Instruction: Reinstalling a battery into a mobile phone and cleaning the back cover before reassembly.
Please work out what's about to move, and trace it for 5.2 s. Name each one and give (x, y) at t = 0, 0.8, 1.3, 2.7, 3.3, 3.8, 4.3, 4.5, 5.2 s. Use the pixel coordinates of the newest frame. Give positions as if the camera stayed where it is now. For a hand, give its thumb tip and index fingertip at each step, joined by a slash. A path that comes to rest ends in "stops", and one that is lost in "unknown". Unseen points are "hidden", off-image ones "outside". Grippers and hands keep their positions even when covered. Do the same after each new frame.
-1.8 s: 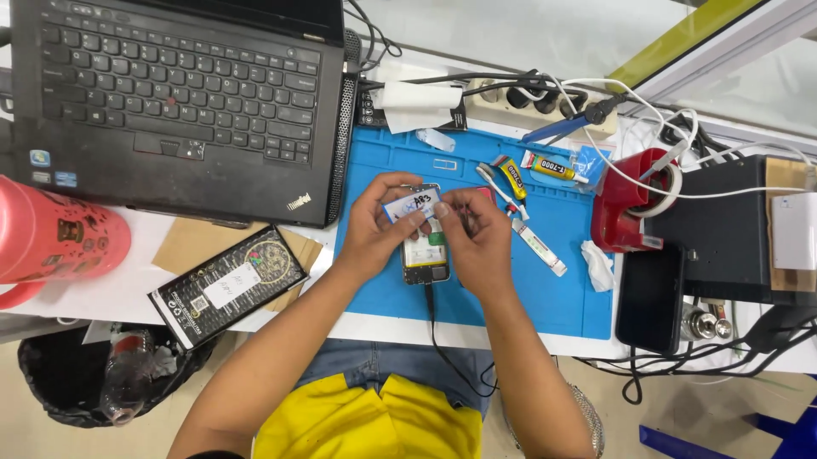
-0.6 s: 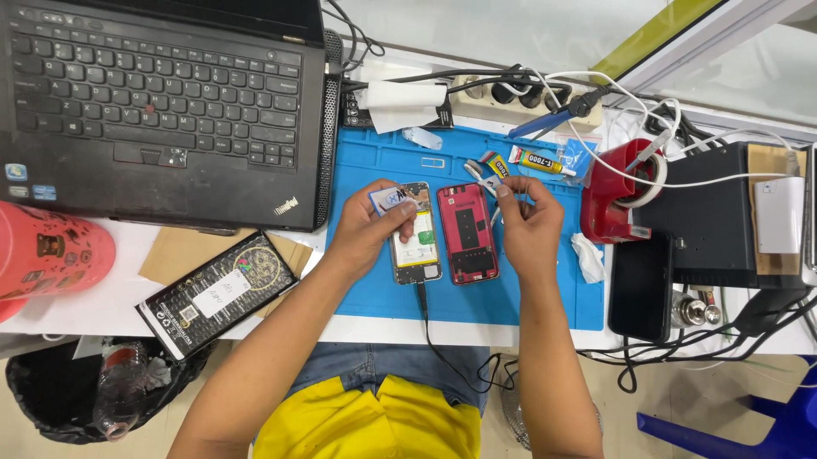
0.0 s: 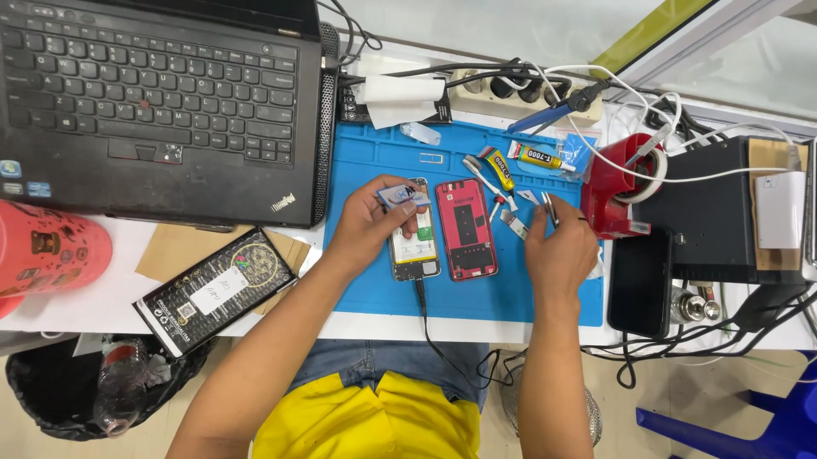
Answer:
small plastic packet with handwritten label: (401, 196) (410, 185) (401, 181) (398, 182) (392, 183) (389, 179) (376, 175) (371, 171) (362, 183)
metal tweezers: (551, 212) (450, 197) (440, 194) (440, 203) (436, 207) (439, 209) (475, 195) (500, 180) (548, 246)
left hand: (412, 206)/(419, 192) (404, 199)/(411, 182) (396, 193)/(397, 162) (399, 194)/(400, 192) (396, 190)/(395, 185) (396, 190)/(397, 190) (375, 182)/(375, 175) (368, 190)/(365, 157) (396, 217)/(385, 187)
right hand: (548, 212)/(552, 202) (422, 186)/(426, 191) (412, 191)/(416, 193) (417, 189)/(420, 186) (408, 194)/(411, 192) (408, 193)/(407, 188) (454, 171)/(450, 167) (486, 165)/(485, 157) (529, 230)/(529, 224)

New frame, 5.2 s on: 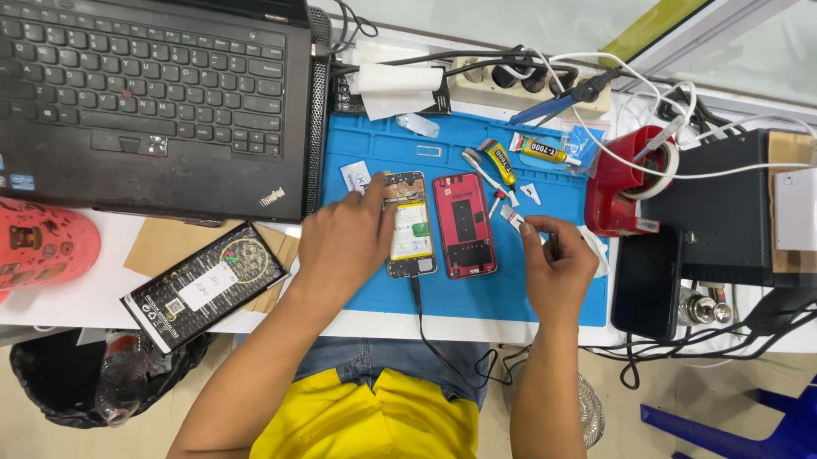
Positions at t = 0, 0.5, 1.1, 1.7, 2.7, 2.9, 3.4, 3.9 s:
red phone back cover: (465, 226) (469, 229) (418, 140) (451, 142) (444, 153) (448, 160) (461, 175) (467, 170)
metal tweezers: (551, 245) (528, 263) (488, 207) (508, 158) (470, 209) (470, 212) stops
tiny red side button: hidden hidden hidden (450, 204) (441, 207) (438, 203) (442, 189) hidden
left hand: (391, 213)/(380, 181) (442, 186)/(443, 172) (373, 94)/(378, 95) (428, 145)/(399, 82) (400, 158)/(413, 141) (402, 161)/(419, 145) (415, 178)/(431, 164) (419, 183)/(432, 163)
right hand: (532, 228)/(532, 222) (515, 252)/(513, 249) (466, 202)/(461, 195) (470, 141)/(471, 164) (447, 211)/(442, 206) (445, 202)/(436, 198) (464, 189)/(444, 189) (466, 186)/(442, 189)

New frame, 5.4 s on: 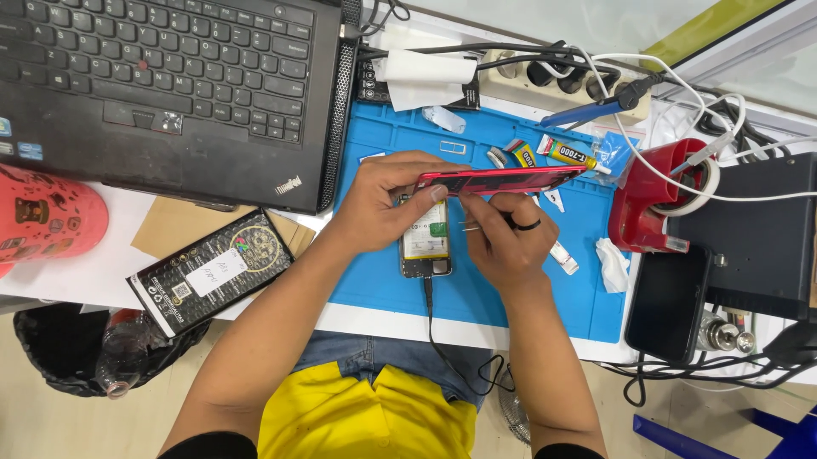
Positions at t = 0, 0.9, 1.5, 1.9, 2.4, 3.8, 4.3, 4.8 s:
metal tweezers: (479, 226) (469, 236) (470, 233) (469, 230) (472, 229) (494, 227) (507, 226) (507, 225)
right hand: (493, 197)/(465, 198) (480, 199)/(458, 199) (469, 194)/(460, 204) (475, 197)/(461, 205) (484, 197)/(462, 206) (483, 235)/(485, 212) (481, 189)/(465, 192) (481, 190)/(462, 189)

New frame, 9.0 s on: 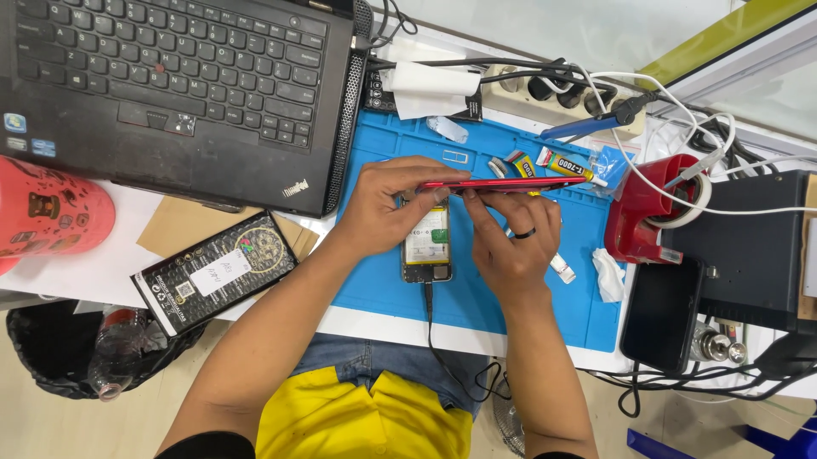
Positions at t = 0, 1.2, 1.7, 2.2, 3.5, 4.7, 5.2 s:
metal tweezers: hidden (469, 229) (472, 228) (470, 229) (513, 227) hidden hidden

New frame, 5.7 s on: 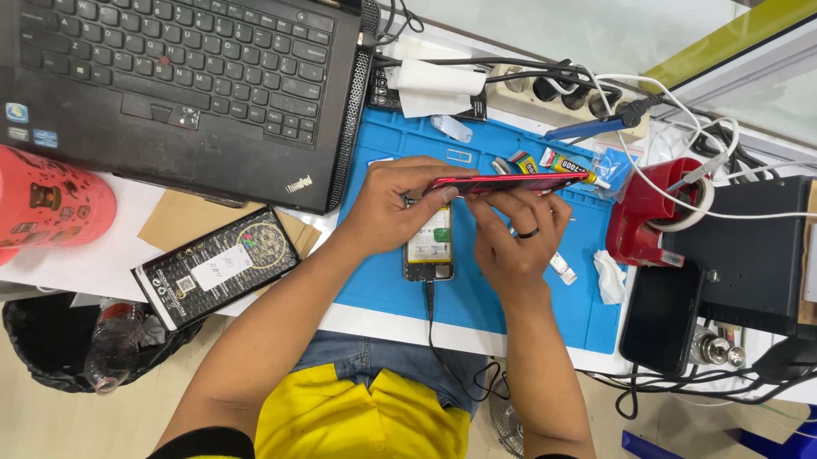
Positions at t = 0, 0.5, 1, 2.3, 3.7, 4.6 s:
red phone back cover: (508, 184) (509, 181) (509, 181) (507, 182) (508, 188) (527, 148)
left hand: (451, 187)/(469, 173) (451, 186)/(470, 171) (451, 187)/(470, 172) (450, 186)/(468, 172) (448, 188)/(464, 176) (453, 157)/(471, 132)
right hand: (488, 194)/(470, 204) (489, 193)/(466, 201) (491, 196)/(466, 203) (488, 196)/(463, 198) (522, 224)/(495, 191) (511, 208)/(488, 216)

